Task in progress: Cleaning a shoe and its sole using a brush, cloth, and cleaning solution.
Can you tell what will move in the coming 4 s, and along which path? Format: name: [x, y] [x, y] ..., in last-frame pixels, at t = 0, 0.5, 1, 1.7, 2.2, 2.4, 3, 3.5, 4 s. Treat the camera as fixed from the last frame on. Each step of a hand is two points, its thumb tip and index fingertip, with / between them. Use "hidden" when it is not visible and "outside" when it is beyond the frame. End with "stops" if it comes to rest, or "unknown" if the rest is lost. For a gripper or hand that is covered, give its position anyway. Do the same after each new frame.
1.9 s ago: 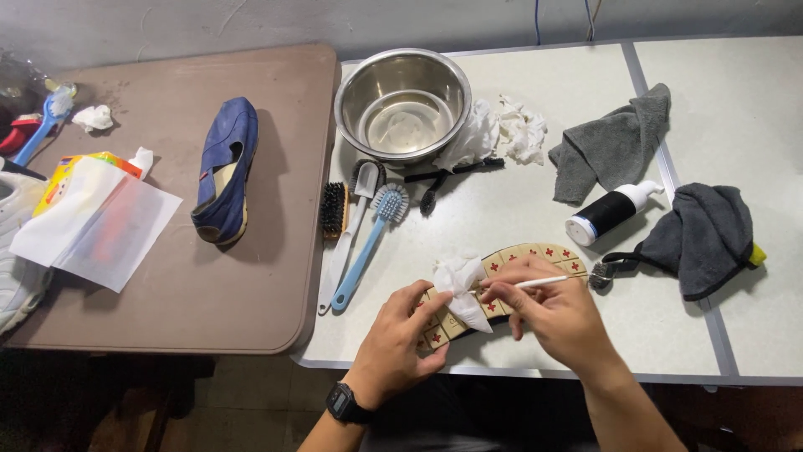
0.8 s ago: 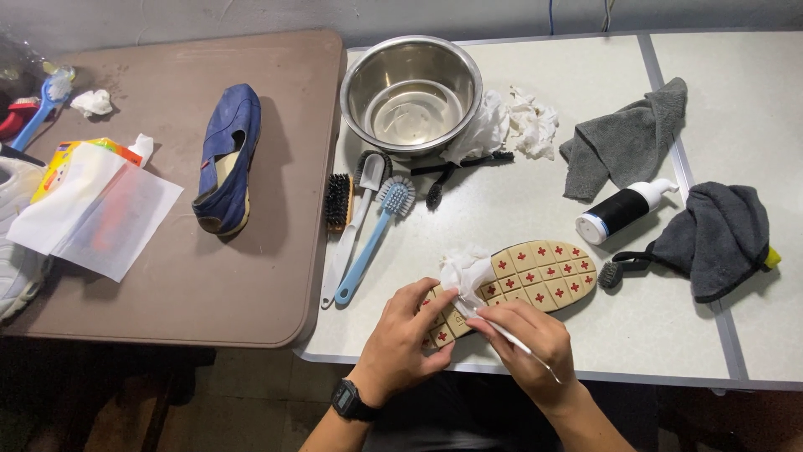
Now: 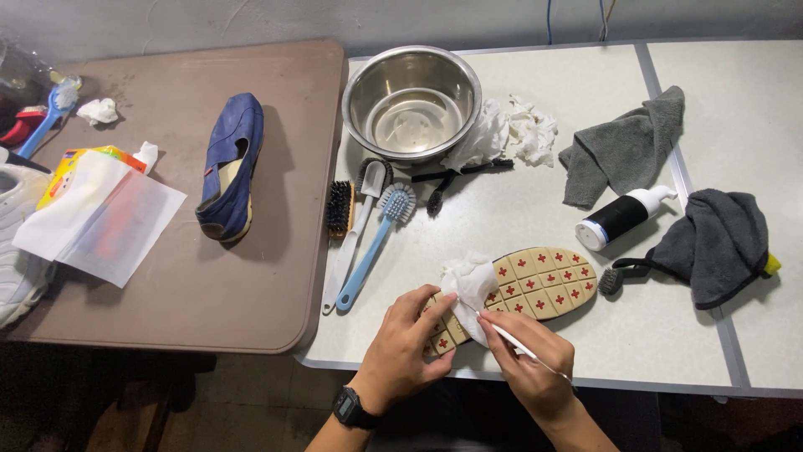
crumpled white wipe: [469, 291] [467, 287] [467, 289] [475, 300] [477, 295] [476, 297] [479, 298] [482, 306] [476, 295]
white-handled metal pick: [517, 344] [506, 351] [511, 350] [524, 373] [522, 356] [514, 355] [519, 363] [559, 386] [511, 345]
right hand: [484, 325]/[482, 317] [479, 333]/[475, 320] [485, 337]/[480, 326] [496, 357]/[492, 348] [489, 335]/[485, 324] [483, 333]/[479, 324] [491, 348]/[487, 337] [521, 364]/[515, 356] [482, 331]/[478, 320]

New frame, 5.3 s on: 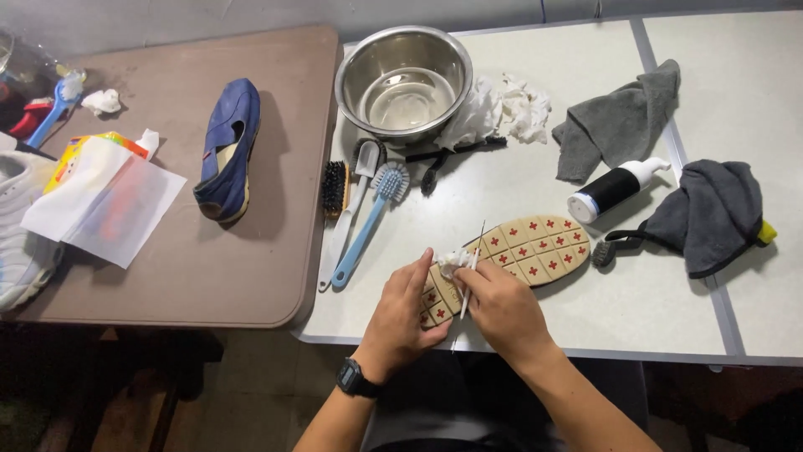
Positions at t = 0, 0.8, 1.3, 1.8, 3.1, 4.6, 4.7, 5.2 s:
blue shoe with tan red-cross sole: [499, 262] [502, 267] [506, 268] [505, 268] [494, 266] [474, 264] stops
crumpled white wipe: [455, 262] [456, 273] [463, 286] [464, 282] [512, 237] [531, 224] [523, 225] [487, 238]
white-handled metal pick: [470, 281] [468, 289] [479, 301] [482, 307] [524, 243] [544, 249] [533, 253] [516, 265]
left hand: [449, 320]/[429, 252] [453, 323]/[423, 249] [454, 323]/[424, 247] [451, 326]/[426, 249] [444, 324]/[417, 251] [421, 316]/[392, 252] [423, 317]/[389, 253] [418, 318]/[418, 252]
right hand: [458, 280]/[456, 276] [463, 296]/[460, 284] [478, 306]/[469, 298] [471, 298]/[469, 291] [512, 231]/[509, 220] [532, 244]/[529, 230] [522, 249]/[519, 236] [490, 266]/[488, 254]

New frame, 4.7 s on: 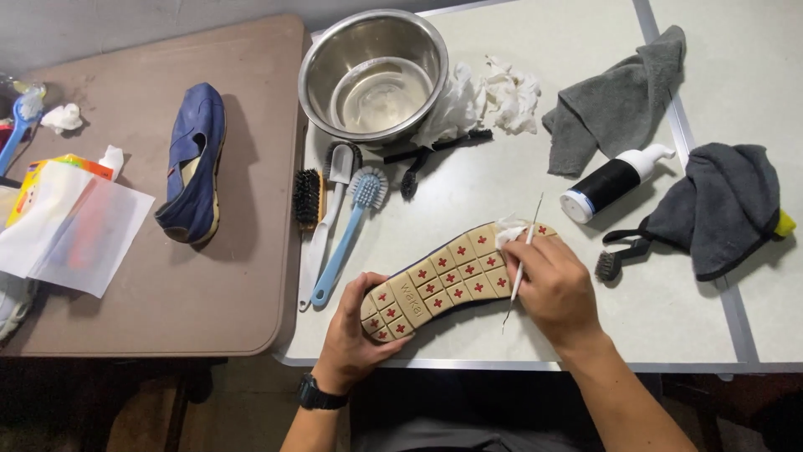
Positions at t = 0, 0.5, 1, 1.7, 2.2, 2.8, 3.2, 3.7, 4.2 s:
crumpled white wipe: [509, 232] [470, 251] [459, 260] [465, 256] [463, 259] [469, 279] [498, 270] [476, 267] [433, 264]
white-handled metal pick: [522, 264] [502, 280] [520, 296] [529, 286] [512, 313] [521, 312] [587, 282] [510, 314] [484, 299]
left hand: [408, 334]/[363, 275] [404, 335]/[396, 271] [395, 313]/[448, 258] [393, 318]/[444, 253] [393, 313]/[438, 251] [401, 315]/[427, 245] [410, 330]/[409, 261] [394, 331]/[365, 280] [398, 334]/[366, 281]
right hand: [510, 259]/[506, 245] [474, 282]/[472, 268] [481, 280]/[473, 243] [484, 277]/[483, 268] [468, 288]/[472, 280] [482, 297]/[484, 300] [530, 261]/[527, 264] [478, 284]/[479, 274] [444, 279]/[440, 265]

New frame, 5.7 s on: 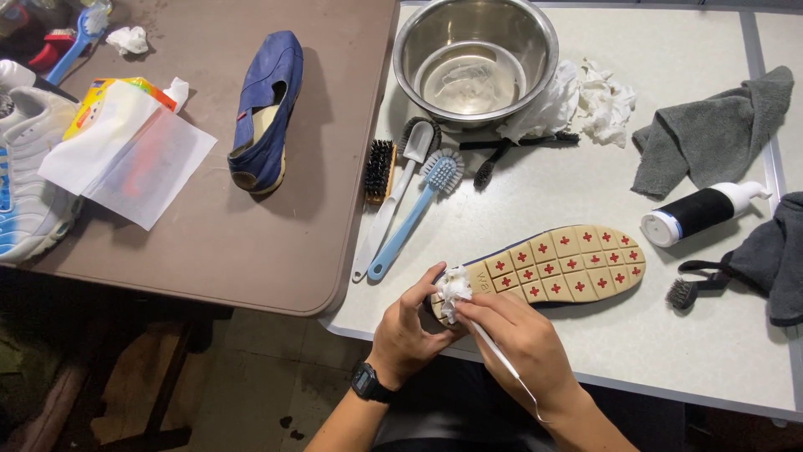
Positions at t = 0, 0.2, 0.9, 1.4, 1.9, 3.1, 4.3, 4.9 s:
crumpled white wipe: [453, 293] [454, 292] [466, 299] [468, 300] [465, 287] [467, 294] [471, 297] [469, 285]
white-handled metal pick: [497, 353] [493, 364] [557, 330] [534, 326] [493, 353] [495, 364] [563, 360] [509, 347]
left hand: [472, 328]/[435, 289] [471, 329]/[436, 289] [464, 330]/[449, 297] [469, 329]/[455, 303] [471, 331]/[445, 304] [474, 335]/[438, 302] [473, 334]/[453, 305] [475, 335]/[441, 296]
right hand: [464, 318]/[458, 306] [465, 327]/[458, 308] [499, 308]/[493, 301] [483, 311]/[481, 303] [455, 315]/[457, 311] [463, 331]/[463, 331] [503, 329]/[506, 321] [495, 306]/[482, 296]

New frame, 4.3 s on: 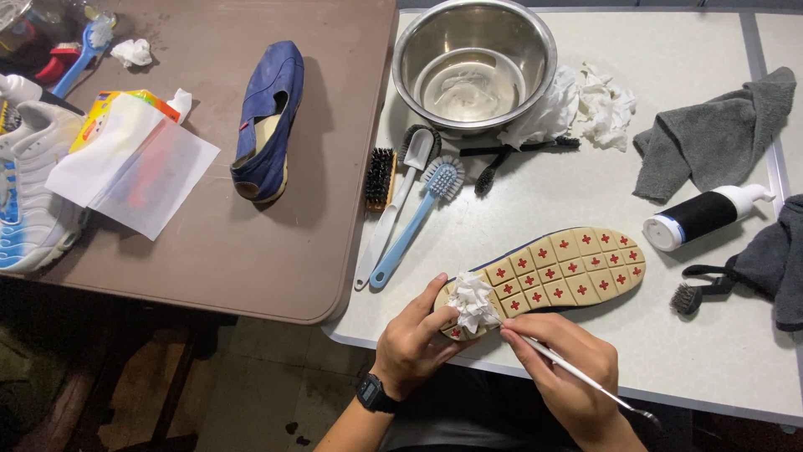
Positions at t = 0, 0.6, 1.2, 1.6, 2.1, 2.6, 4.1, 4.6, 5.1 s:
blue shoe with tan red-cross sole: [540, 274] [541, 273] [541, 275] [542, 276] [540, 276] [526, 287] [521, 346] [494, 351] [484, 347]
crumpled white wipe: [472, 303] [470, 290] [511, 256] [487, 266] [492, 260] [602, 168] stops
white-handled metal pick: [565, 365] [510, 352] [559, 311] [531, 320] [551, 310] [675, 217] [684, 389] [636, 425] [642, 405]
left hand: [474, 339]/[454, 311] [476, 340]/[441, 302] [476, 340]/[443, 299] [477, 342]/[445, 299] [471, 342]/[443, 292] [451, 340]/[444, 278] [412, 338]/[450, 271] [409, 302]/[483, 286] [413, 294]/[490, 289]
right hand: [504, 334]/[507, 327] [496, 311]/[482, 301] [535, 281]/[528, 262] [513, 294]/[503, 275] [524, 281]/[524, 265] [644, 186]/[634, 169] [621, 349]/[613, 330] [567, 414]/[569, 401] [585, 369]/[564, 346]

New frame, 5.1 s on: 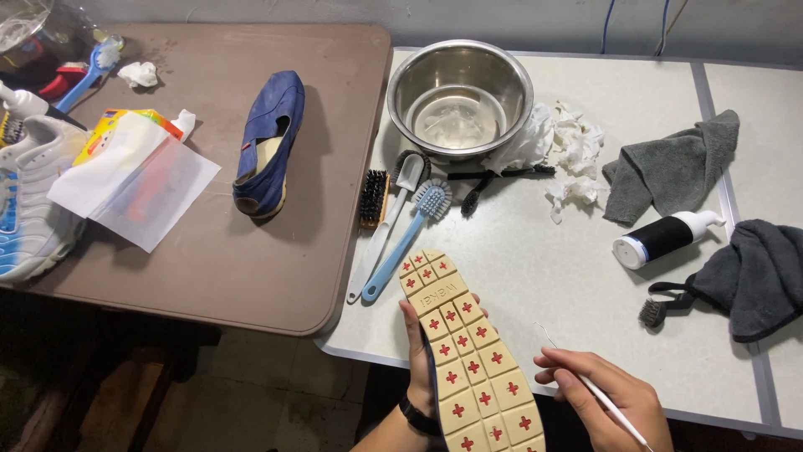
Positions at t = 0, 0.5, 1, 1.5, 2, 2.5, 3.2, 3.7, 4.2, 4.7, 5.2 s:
blue shoe with tan red-cross sole: [468, 355] [468, 353] [473, 307] [491, 305] stops
crumpled white wipe: [575, 193] [575, 193] [575, 193] [563, 204] [532, 243] [520, 251] [532, 253] [532, 251] [529, 262] [558, 252] [565, 242]
white-handled metal pick: [611, 407] [633, 279] [546, 278] [573, 212] [554, 272] [535, 289] [581, 298] [547, 303] [553, 319] [629, 290] [602, 299]
left hand: [402, 304]/[474, 301] [406, 294]/[474, 295] [420, 250]/[452, 242] [449, 240]/[473, 238] [465, 238]/[463, 209] [503, 258]/[445, 203] [506, 260]/[453, 203] [505, 260]/[451, 203] [497, 246]/[451, 204] [489, 244]/[455, 206] [488, 245]/[459, 206]
right hand: [560, 375]/[541, 354] [587, 256]/[585, 228] [508, 260]/[498, 247] [559, 195]/[564, 178] [528, 252]/[525, 248] [522, 283]/[505, 257] [539, 277]/[539, 271] [522, 282]/[525, 277] [529, 300]/[529, 301] [583, 266]/[580, 270] [554, 284]/[554, 274]

